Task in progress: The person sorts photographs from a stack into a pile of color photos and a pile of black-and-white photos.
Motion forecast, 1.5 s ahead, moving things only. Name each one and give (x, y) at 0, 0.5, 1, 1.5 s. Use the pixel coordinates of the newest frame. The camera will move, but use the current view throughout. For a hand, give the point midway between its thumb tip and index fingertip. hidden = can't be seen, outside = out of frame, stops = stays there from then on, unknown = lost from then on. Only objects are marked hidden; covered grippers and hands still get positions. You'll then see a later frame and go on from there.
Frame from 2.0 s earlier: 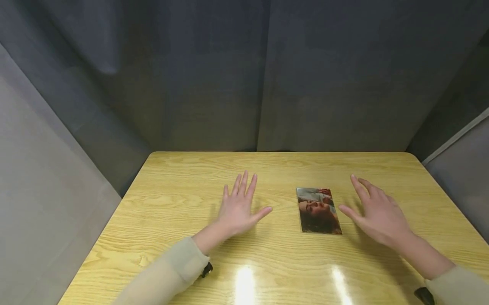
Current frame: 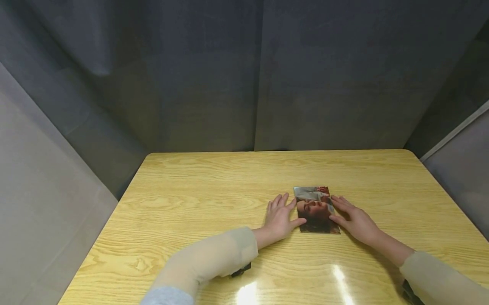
color photo of a woman's face in close-up: (316, 209) (317, 207) (312, 200) (289, 184)
left hand: (306, 207) (305, 205) (300, 195) (278, 183)
right hand: (335, 205) (337, 203) (332, 194) (310, 181)

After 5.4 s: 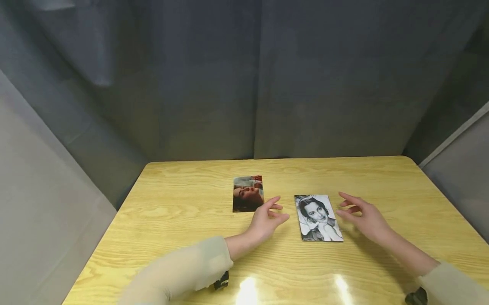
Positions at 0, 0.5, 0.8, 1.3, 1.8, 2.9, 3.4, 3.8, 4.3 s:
black-and-white portrait of a woman resting her chin on her hands: (318, 217) (318, 217) (318, 217) (318, 217) (318, 217) (319, 216) (314, 209) (298, 206) (271, 215)
left hand: (291, 204) (299, 214) (305, 220) (305, 226) (309, 222) (310, 219) (301, 208) (286, 204) (259, 212)
right hand: (342, 201) (345, 213) (343, 217) (338, 218) (338, 218) (339, 216) (335, 207) (321, 206) (294, 213)

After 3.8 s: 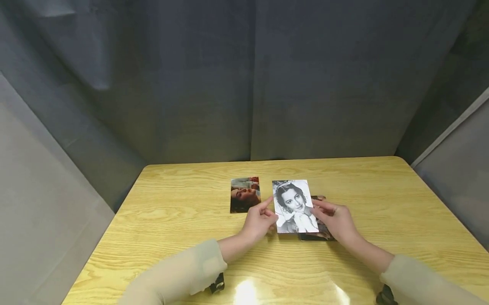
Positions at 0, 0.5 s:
black-and-white portrait of a woman resting her chin on her hands: (294, 206) (267, 215)
left hand: (282, 204) (256, 212)
right hand: (316, 205) (290, 212)

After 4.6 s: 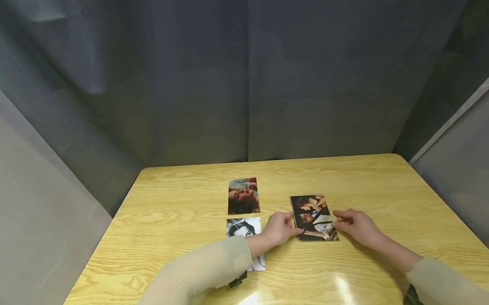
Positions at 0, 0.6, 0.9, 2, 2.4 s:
color photo of a couple, man in white shirt and suspenders: (314, 218) (314, 217) (313, 217) (305, 202) hidden
left hand: (303, 219) (303, 219) (305, 224) (294, 204) unknown
right hand: (338, 218) (334, 217) (333, 215) (328, 199) unknown

